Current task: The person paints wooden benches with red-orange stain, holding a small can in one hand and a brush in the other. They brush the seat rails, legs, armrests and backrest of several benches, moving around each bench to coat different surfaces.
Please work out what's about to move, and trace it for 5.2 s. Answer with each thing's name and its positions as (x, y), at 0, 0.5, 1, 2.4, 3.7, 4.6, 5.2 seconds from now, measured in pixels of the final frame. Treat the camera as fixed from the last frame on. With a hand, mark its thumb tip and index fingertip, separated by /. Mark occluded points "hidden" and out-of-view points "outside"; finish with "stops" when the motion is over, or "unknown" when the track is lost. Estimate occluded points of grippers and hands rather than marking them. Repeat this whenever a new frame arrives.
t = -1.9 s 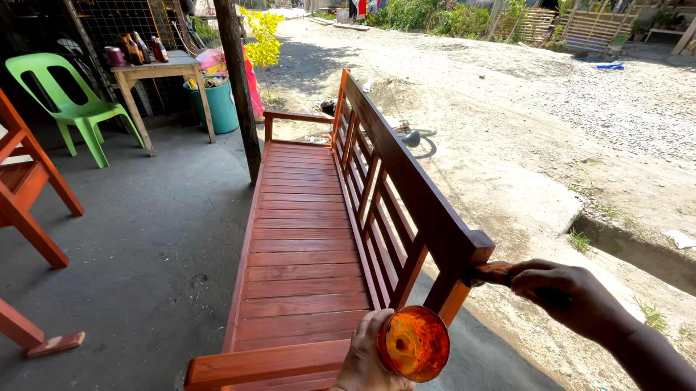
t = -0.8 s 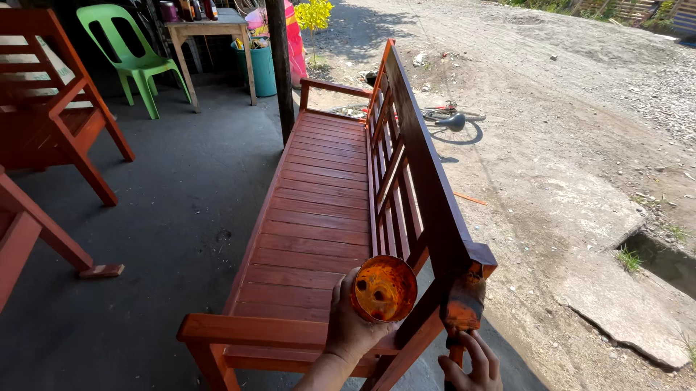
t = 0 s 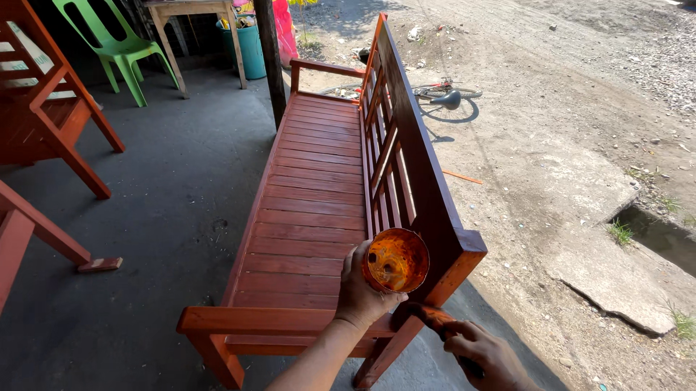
small round can of orange stain: (395, 262) (408, 233) (384, 278) (361, 203) (374, 205) (399, 210) (369, 204)
paintbrush with black and orange handle: (437, 321) (496, 307) (421, 373) (480, 292) (476, 276) (496, 229) (445, 229)
left hand: (408, 297)/(369, 241) (423, 271)/(382, 212) (400, 311)/(360, 257) (384, 242)/(334, 187) (398, 245)/(346, 188) (416, 252)/(374, 189) (390, 243)/(339, 187)
right hand: (454, 354)/(444, 345) (487, 350)/(485, 344) outside/(412, 390) (495, 314)/(492, 308) (484, 276)/(490, 279) (503, 243)/(501, 239) (435, 226)/(435, 227)

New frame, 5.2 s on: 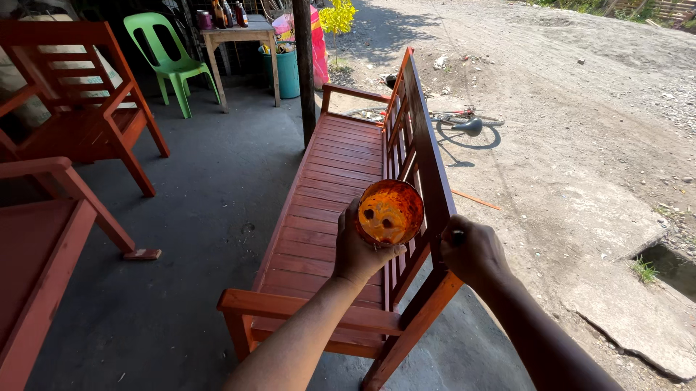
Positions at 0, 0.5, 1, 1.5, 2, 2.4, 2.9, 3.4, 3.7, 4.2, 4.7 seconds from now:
small round can of orange stain: (389, 214) (335, 232) (296, 239) (232, 233) (228, 236) (271, 239) (252, 234) (221, 239) (245, 246) (246, 263) (247, 272)
paintbrush with black and orange handle: (455, 240) (412, 306) (380, 327) (269, 309) (260, 304) (385, 335) (348, 326) (234, 320) (263, 324) (266, 359) (262, 357)
left hand: (405, 249)/(365, 198) (352, 264)/(310, 221) (307, 270)/(268, 224) (244, 265)/(207, 220) (241, 267)/(206, 223) (284, 270)/(249, 226) (266, 264)/(230, 222) (227, 269)/(200, 225) (249, 278)/(225, 230) (260, 291)/(226, 253) (264, 299)/(227, 267)
right hand: (446, 238)/(446, 238) (410, 299)/(412, 297) (376, 321)/(379, 319) (258, 321)/(257, 315) (260, 303)/(263, 305) (388, 336)/(393, 335) (345, 325)/(346, 317) (227, 325)/(231, 316) (258, 335)/(258, 332) (267, 389)/(261, 380) (272, 384)/(261, 374)

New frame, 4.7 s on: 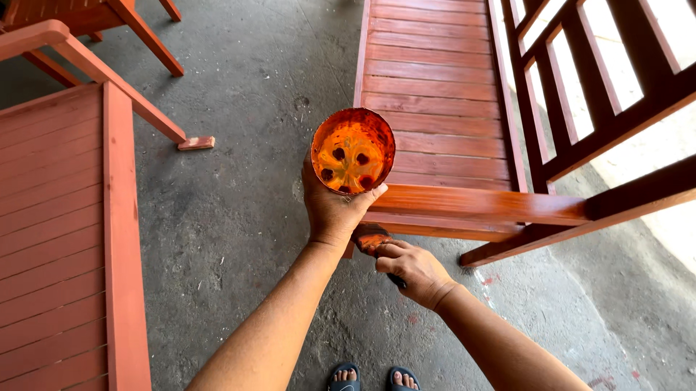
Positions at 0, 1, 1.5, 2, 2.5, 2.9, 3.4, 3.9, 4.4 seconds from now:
small round can of orange stain: (352, 152) (378, 160) (377, 166) (383, 165) (394, 161) (390, 157) (362, 164) (321, 156) (299, 83)
paintbrush with black and orange handle: (378, 251) (405, 236) (413, 244) (399, 229) (430, 240) (544, 247) (394, 236) (428, 216) (288, 71)
left hand: (383, 188)/(323, 147) (400, 188)/(342, 134) (397, 190)/(345, 140) (398, 191)/(349, 139) (413, 192)/(362, 139) (413, 184)/(359, 137) (380, 181)/(321, 139) (348, 178)/(276, 140) (323, 113)/(245, 57)
right hand: (396, 278)/(383, 270) (407, 235)/(413, 234) (416, 242)/(421, 241) (400, 225)/(403, 222) (428, 239)/(432, 240) (540, 243)/(546, 243) (398, 229)/(402, 225) (440, 211)/(441, 205) (309, 86)/(296, 77)

